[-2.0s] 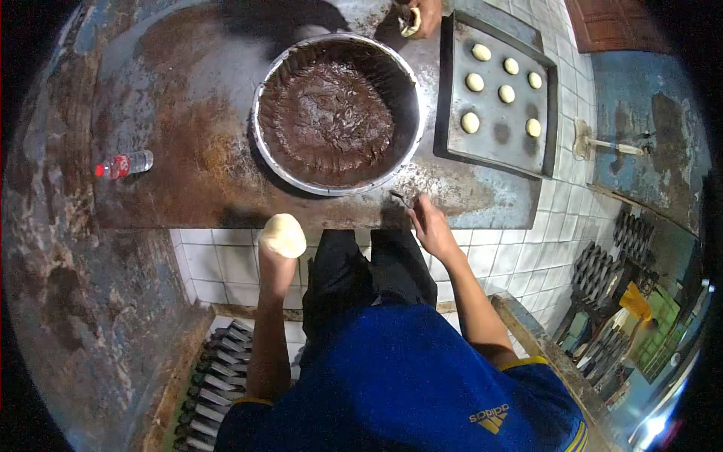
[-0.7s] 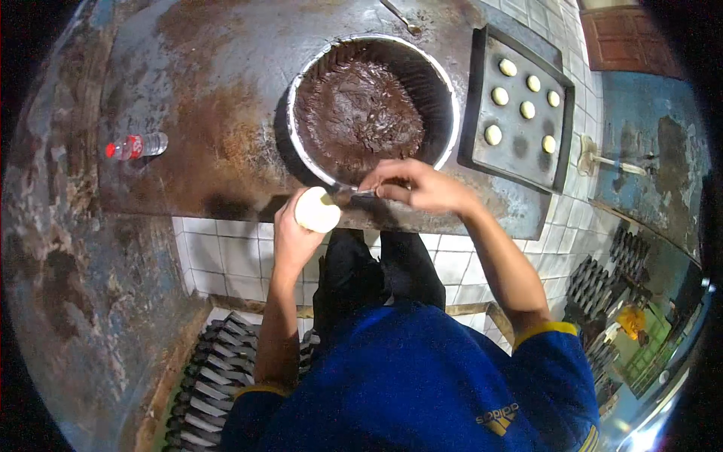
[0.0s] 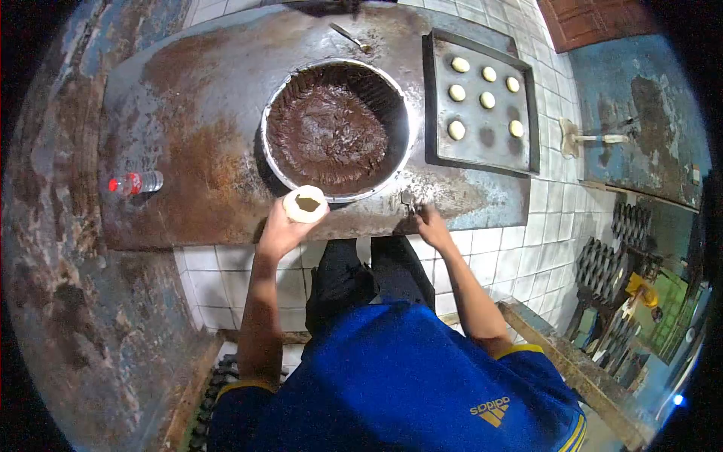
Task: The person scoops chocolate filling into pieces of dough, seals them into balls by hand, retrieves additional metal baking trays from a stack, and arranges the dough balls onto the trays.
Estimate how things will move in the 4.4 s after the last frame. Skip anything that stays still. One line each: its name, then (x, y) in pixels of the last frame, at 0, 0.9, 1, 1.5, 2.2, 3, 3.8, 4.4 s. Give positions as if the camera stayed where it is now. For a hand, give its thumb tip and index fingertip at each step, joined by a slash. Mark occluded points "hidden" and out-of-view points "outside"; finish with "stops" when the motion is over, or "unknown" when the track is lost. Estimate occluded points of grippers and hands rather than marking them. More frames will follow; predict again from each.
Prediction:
pale dough ball: (306, 205) (449, 204) (480, 211) (601, 184) (629, 168) (617, 166) (539, 140) (539, 143)
left hand: (321, 208)/(312, 198) (442, 215)/(439, 192) (468, 207)/(466, 189) (574, 181)/(561, 167) (621, 162)/(617, 147) (596, 167)/(606, 144) (482, 227)/(466, 184) (386, 321)/(358, 313)
right hand: (414, 215)/(420, 204) (477, 236)/(473, 174) (491, 245)/(519, 170) (598, 197)/(592, 173) (608, 173)/(598, 156) (622, 195)/(619, 174) (526, 151)/(534, 132) (568, 134)/(554, 124)

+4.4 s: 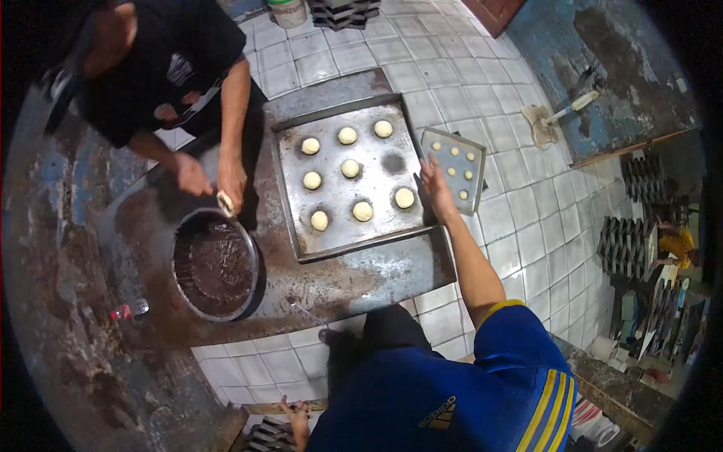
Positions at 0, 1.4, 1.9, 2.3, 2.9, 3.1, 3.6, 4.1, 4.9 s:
left hand: (304, 400)/(283, 393) outside outside outside outside outside outside unknown
right hand: (438, 166)/(429, 157) (173, 438)/(176, 440) outside outside outside unknown

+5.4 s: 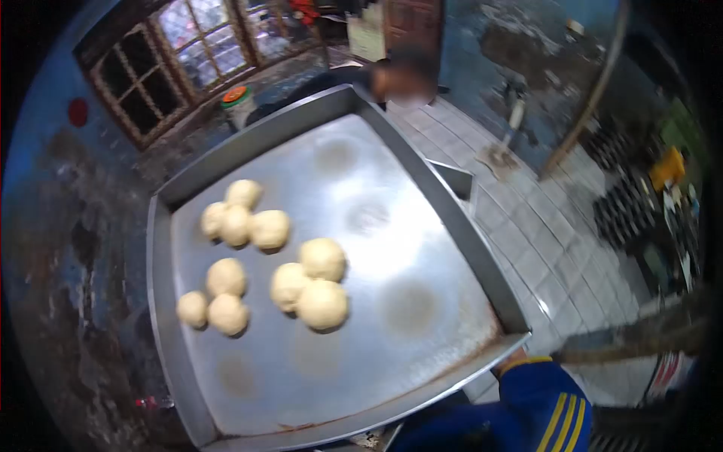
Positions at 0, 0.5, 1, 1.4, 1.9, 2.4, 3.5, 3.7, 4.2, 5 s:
metal spoon: hidden hidden hidden hidden hidden hidden (305, 391) (305, 391) (308, 377) (228, 373)
stack of metal baking trays: (333, 282) (331, 246) (325, 243) (323, 237) stops
pale dough ball: (322, 260) (355, 242) (347, 240) (335, 208) (335, 208) (332, 210) (204, 378) (185, 380) (209, 398) (197, 415)
pale dough ball: (322, 305) (356, 277) (351, 270) (331, 228) stops
pale dough ball: (290, 287) (334, 265) (329, 260) (315, 220) stops
left hand: (298, 334)/(302, 329) (290, 307)/(294, 305) (278, 317)/(281, 315) (217, 334)/(211, 328) (204, 342)/(196, 331) (189, 364)/(182, 353) (178, 359)/(197, 362) (163, 362)/(171, 356) (219, 403)/(210, 390) (205, 419)/(191, 411)
right hand: (453, 279)/(450, 270) (447, 256)/(448, 257) (434, 226)/(436, 228) (350, 188)/(324, 170) (363, 207)/(354, 200) (336, 219)/(331, 209) (195, 347)/(202, 358) (169, 360)/(181, 372) (312, 379)/(320, 375) (241, 374)/(235, 368)

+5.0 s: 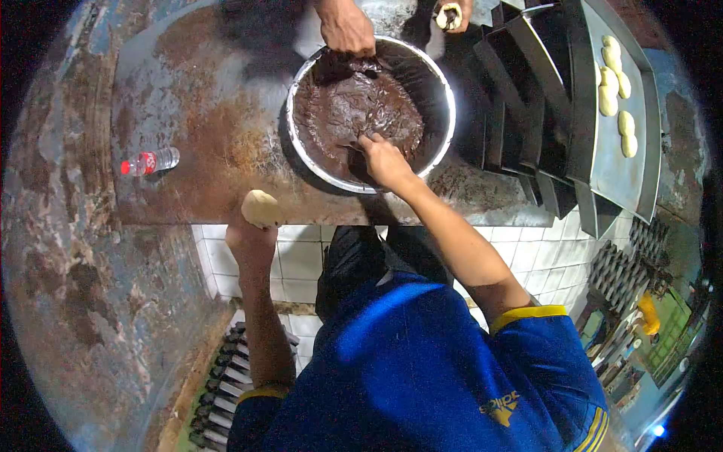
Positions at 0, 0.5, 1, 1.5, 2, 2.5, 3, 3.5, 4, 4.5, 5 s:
metal spoon: (354, 147) (335, 168) (326, 190) hidden hidden hidden hidden hidden hidden (539, 228) (539, 228)
pale dough ball: (261, 209) (274, 199) (305, 193) (421, 225) (513, 294) (482, 330) (431, 311) (546, 322) (643, 296) (623, 159) (600, 139)
left hand: (271, 218)/(248, 200) (282, 201)/(264, 185) (329, 193)/(315, 179) (446, 230)/(436, 220) (533, 328)/(537, 290) (474, 361)/(499, 336) (440, 337)/(449, 296) (584, 387)/(604, 373) (660, 328)/(686, 286) (636, 204)/(654, 147) (631, 181)/(640, 147)
right hand: (373, 157)/(364, 143) (350, 173)/(341, 172) (375, 219)/(343, 200) (471, 230)/(474, 196) (534, 312)/(527, 289) (494, 367)/(504, 354) (435, 370)/(458, 349) (551, 347)/(581, 297) (634, 324)/(639, 306) (641, 185)/(643, 159) (656, 159)/(636, 119)

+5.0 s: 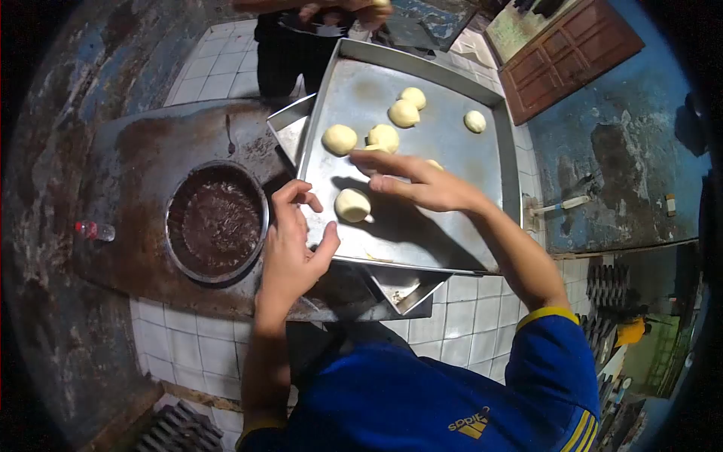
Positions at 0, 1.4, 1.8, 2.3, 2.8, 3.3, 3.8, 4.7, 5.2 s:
metal spoon: (308, 303) hidden hidden (167, 256) (177, 251) (176, 249) (89, 244) hidden hidden
pale dough ball: hidden (201, 251) (221, 283) (153, 286) (147, 291) (149, 288) (154, 274) (178, 287) (161, 286)
left hand: (330, 227)/(304, 184) (123, 214)/(165, 210) (220, 291)/(221, 276) (156, 291)/(153, 281) (151, 293)/(147, 284) (155, 294)/(148, 279) (156, 276)/(149, 263) (179, 298)/(185, 290) (160, 293)/(166, 280)
right hand: (374, 185)/(360, 158) (177, 223)/(182, 230) (250, 268)/(265, 268) (223, 278)/(217, 265) (219, 262)/(217, 254) (214, 263)/(212, 252) (164, 275)/(147, 263) (166, 312)/(161, 262) (165, 287)/(160, 266)

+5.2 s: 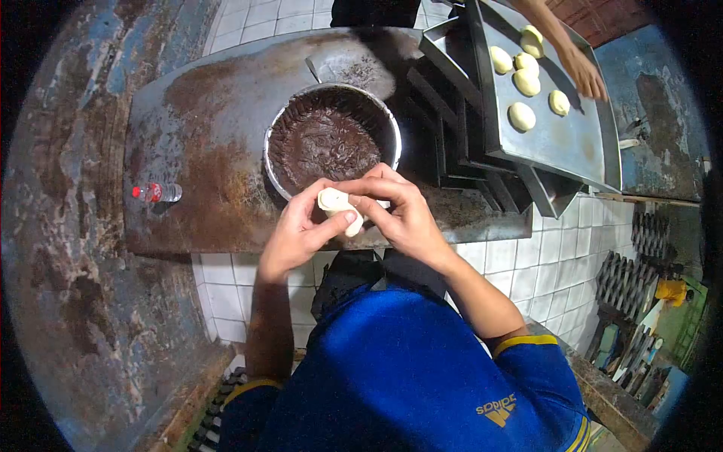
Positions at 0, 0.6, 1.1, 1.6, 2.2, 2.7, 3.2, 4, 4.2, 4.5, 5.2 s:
pale dough ball: (340, 209) (345, 199) (382, 188) (538, 180) (582, 155) (556, 128) stops
pale dough ball: (559, 103) (559, 103) (559, 103) (559, 103) (559, 103) (559, 103) (559, 103) (575, 131) (554, 125) (492, 139) (401, 188)
left hand: (351, 215)/(351, 198) (346, 209)/(355, 188) (378, 182)/(377, 160) (603, 210)/(600, 156) (607, 162)/(610, 123) (586, 143)/(576, 94) (582, 136)/(575, 107) (605, 105)/(598, 118) (576, 79)/(574, 103) (487, 63)/(503, 101) (419, 179)/(410, 145)
right hand: (356, 206)/(344, 181) (372, 205)/(357, 185) (409, 191)/(403, 170) (561, 186)/(555, 151) (628, 186)/(628, 141) (575, 149)/(567, 121) (598, 106)/(584, 81) (596, 144)/(588, 130) (584, 129)/(583, 118) (538, 94)/(523, 124) (406, 142)/(397, 140)

